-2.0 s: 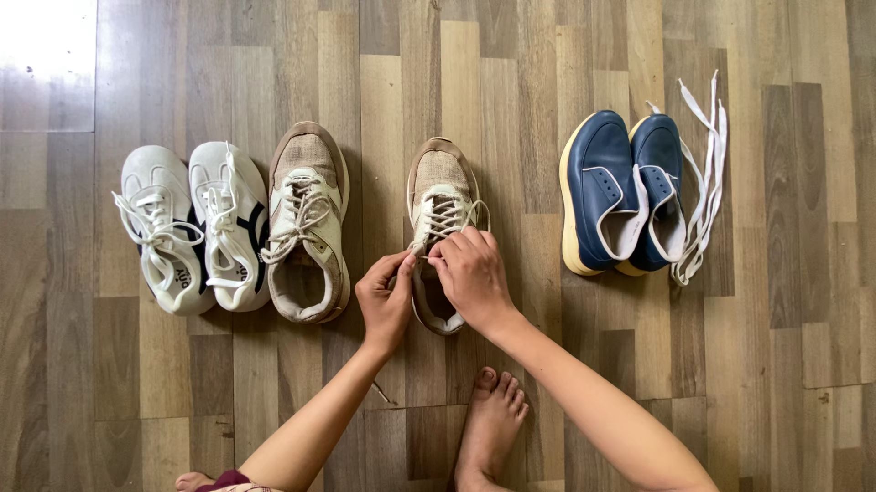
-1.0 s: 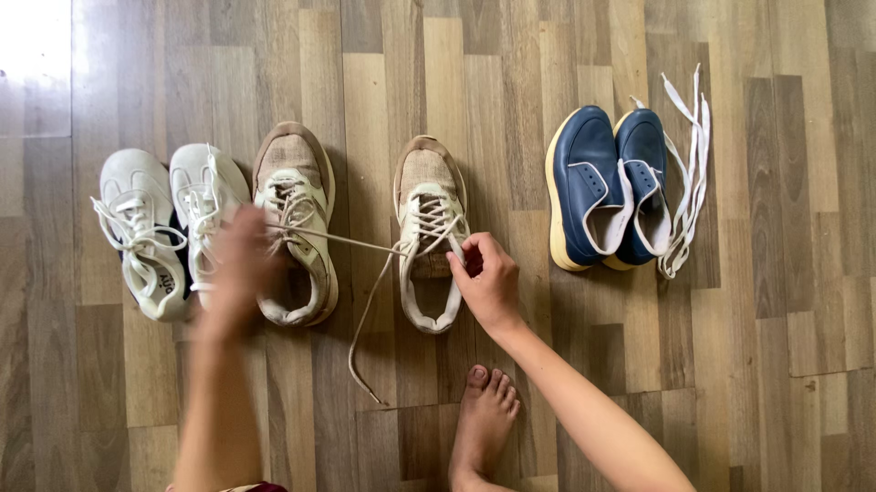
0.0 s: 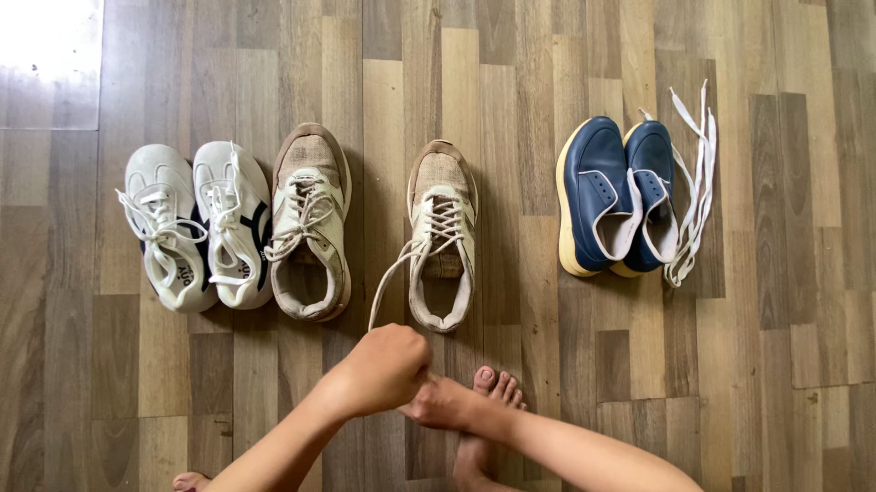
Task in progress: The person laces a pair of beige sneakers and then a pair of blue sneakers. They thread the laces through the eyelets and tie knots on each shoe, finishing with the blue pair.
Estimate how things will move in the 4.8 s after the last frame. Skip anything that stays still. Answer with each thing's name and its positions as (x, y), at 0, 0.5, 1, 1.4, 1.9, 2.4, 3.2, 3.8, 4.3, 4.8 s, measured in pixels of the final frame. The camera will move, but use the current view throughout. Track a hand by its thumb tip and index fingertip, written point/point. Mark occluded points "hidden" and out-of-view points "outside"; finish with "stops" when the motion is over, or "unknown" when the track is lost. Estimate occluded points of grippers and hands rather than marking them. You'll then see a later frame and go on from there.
beige shoelace: (418, 249) (419, 245) (428, 240) (447, 230) (446, 229) (443, 233) (441, 235) (441, 243) (446, 236) (451, 220)
left hand: (417, 368)/(408, 371) (407, 326)/(415, 322) (415, 278)/(416, 277) (458, 258)/(455, 255) (468, 257)/(464, 255) (422, 269)/(419, 223) (412, 261)/(410, 257) (392, 280)/(384, 279) (408, 233)/(407, 220) (447, 240)/(451, 229)
right hand: (404, 407)/(393, 401) (386, 358)/(401, 359) (451, 267)/(464, 250) (476, 262)/(471, 251) (473, 268)/(470, 251) (482, 253)/(479, 252) (464, 266)/(466, 262) (493, 270)/(496, 262) (493, 217)/(479, 213) (460, 210)/(464, 203)

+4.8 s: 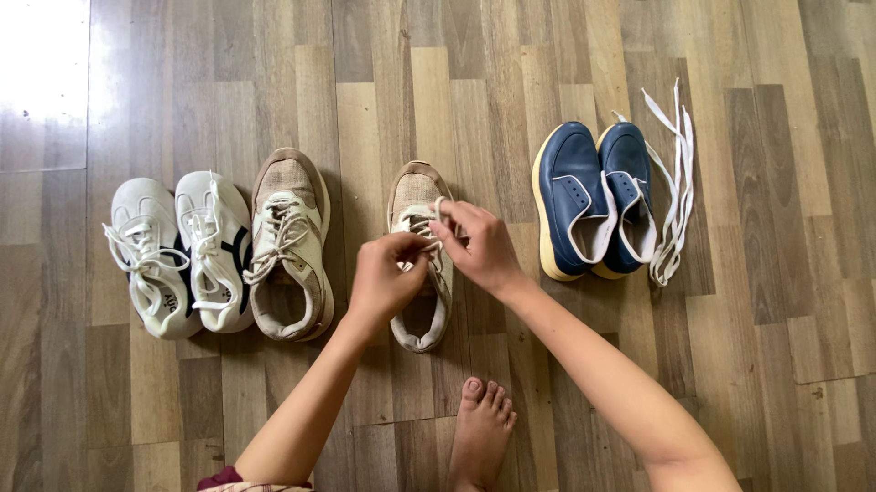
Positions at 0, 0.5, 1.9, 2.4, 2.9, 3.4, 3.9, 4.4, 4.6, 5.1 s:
beige shoelace: (426, 235) (420, 243) (422, 259) (424, 246) (421, 250) (422, 250) (420, 256) (419, 259) (413, 262) (360, 248)
left hand: (424, 255)/(428, 244) (427, 272)/(421, 217) (392, 290)/(385, 290) (410, 252)/(420, 243) (413, 255)/(397, 244) (416, 279)/(422, 269) (417, 275)/(401, 250) (398, 276)/(390, 272) (380, 288)/(373, 288) (332, 285)/(317, 286)
right hand: (433, 225)/(438, 218) (426, 260)/(424, 279) (468, 282)/(468, 286) (437, 258)/(432, 245) (431, 271)/(425, 261) (429, 263)/(425, 257) (432, 268)/(435, 269) (452, 267)/(436, 257) (451, 268)/(439, 261) (450, 298)/(476, 243)

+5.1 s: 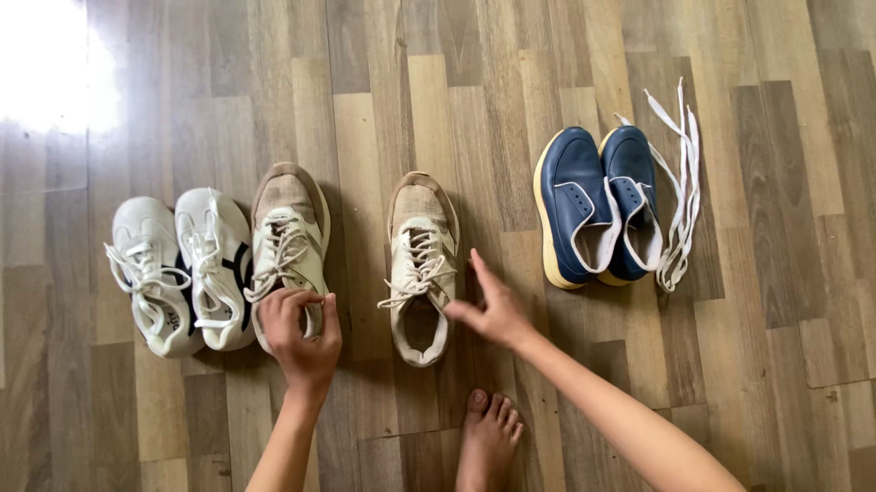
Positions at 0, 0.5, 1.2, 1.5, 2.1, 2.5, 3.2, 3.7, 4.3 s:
beige sneaker: (422, 267) (362, 251) (385, 253) stops
blue sneaker: (575, 208) (575, 208) (594, 206) (573, 190) (547, 247) (546, 244) (533, 253) (535, 244) (533, 238)
blue sneaker: (632, 204) (632, 204) (644, 202) (622, 187) (581, 253) stops
white shoelace: (677, 205) (677, 205) (677, 205) (677, 205) (676, 185) (669, 192) outside outside outside
white shoelace: (690, 178) (690, 178) (690, 178) (690, 178) (690, 178) (690, 178) outside (752, 250) (698, 222)
left hand: (333, 293)/(318, 293) (301, 313)/(286, 285) (561, 287)/(569, 257) (578, 262)/(577, 258) (572, 320)/(535, 321) (575, 319)/(537, 317) (573, 312)/(532, 314) (572, 309)/(534, 307) (571, 306)/(534, 302)
right hand: (452, 303)/(477, 247) (378, 303)/(399, 228) (594, 254)/(608, 233) (598, 245)/(597, 225) (644, 160)/(673, 139) (616, 135)/(617, 138) outside outside (624, 314)/(630, 296)

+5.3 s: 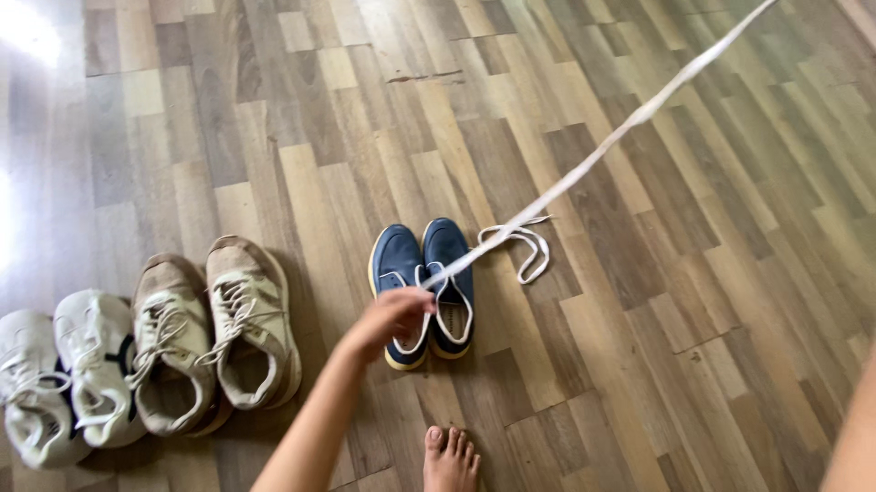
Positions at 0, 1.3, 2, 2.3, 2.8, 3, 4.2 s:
white shoelace: (609, 141) (416, 238) (417, 239) (417, 240) (420, 243) (423, 265) (423, 269)
left hand: (424, 296)/(427, 313) (402, 279)/(401, 274) (418, 282)/(409, 278) (420, 282)/(410, 277) (381, 295)/(378, 305) (355, 349)/(351, 349) (382, 351)/(373, 350)
right hand: (432, 426)/(457, 421) (435, 271)/(438, 264) (427, 272)/(429, 265) (429, 271)/(427, 264) (424, 283)/(435, 289) (429, 284)/(438, 290) (401, 321)/(401, 320)

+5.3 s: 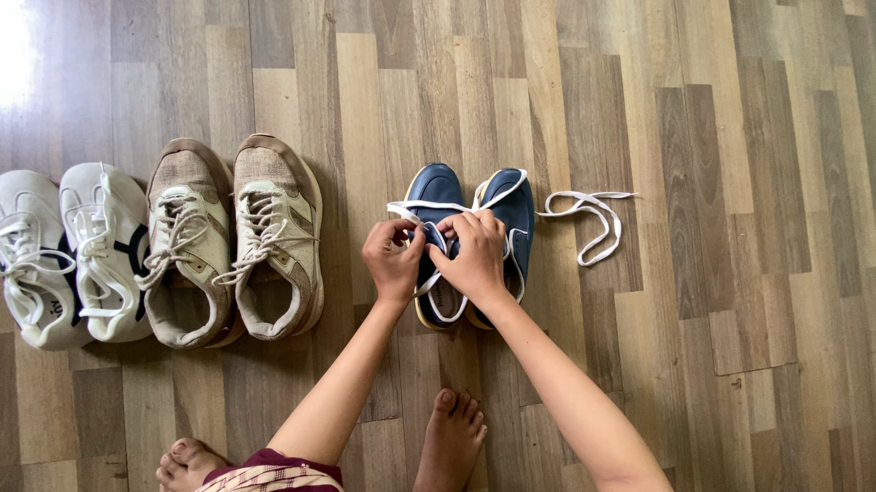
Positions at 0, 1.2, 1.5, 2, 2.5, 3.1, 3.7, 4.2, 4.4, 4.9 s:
white shoelace: (458, 209) (455, 214) (464, 222) (472, 217) (464, 225) (468, 225) (474, 222) (477, 227) (471, 224) (475, 264)
left hand: (421, 225)/(412, 224) (449, 244)/(432, 219) (446, 242)/(431, 219) (440, 252)/(447, 240) (371, 226)/(401, 232) (382, 219)/(399, 219) (449, 256)/(451, 246) (469, 265)/(450, 182) (475, 275)/(435, 173) (466, 248)/(405, 157)
right hand: (430, 247)/(442, 234) (458, 247)/(463, 244) (498, 283)/(501, 283) (512, 181)/(523, 202) (447, 239)/(456, 245) (405, 298)/(404, 295) (456, 260)/(453, 237) (484, 242)/(482, 235) (482, 235)/(476, 228) (635, 352)/(624, 360)

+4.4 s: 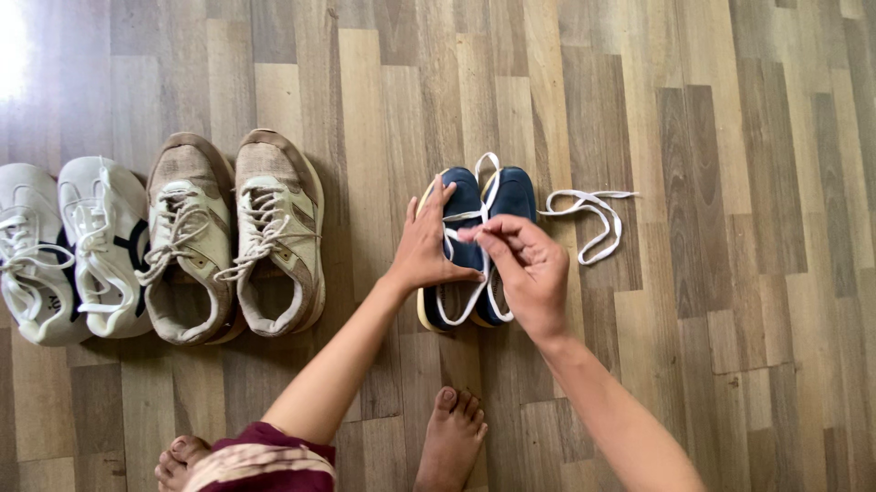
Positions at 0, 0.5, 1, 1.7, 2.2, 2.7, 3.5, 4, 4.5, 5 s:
blue sneaker: (450, 247) (448, 233) (446, 228) (437, 232) stops
white shoelace: (478, 227) (486, 267) (448, 278) (449, 257) (447, 244) (446, 256) (435, 248) (438, 239) (435, 253) (434, 253)
left hand: (478, 278)/(439, 176) (469, 251)/(410, 159) (463, 250)/(440, 172) (417, 259)/(417, 253) (445, 249)/(424, 218) (441, 236)/(403, 187) (429, 236)/(397, 196) (427, 235)/(394, 193) (411, 229)/(415, 226) (408, 229)/(412, 228)
right hand: (488, 238)/(483, 231) (646, 356)/(636, 363) (433, 457)/(425, 453) (494, 244)/(500, 243) (463, 231)/(465, 230) (446, 338)/(439, 337) (444, 238)/(448, 235) (441, 257)/(444, 255) (437, 231)/(437, 227) (431, 220)/(431, 216)

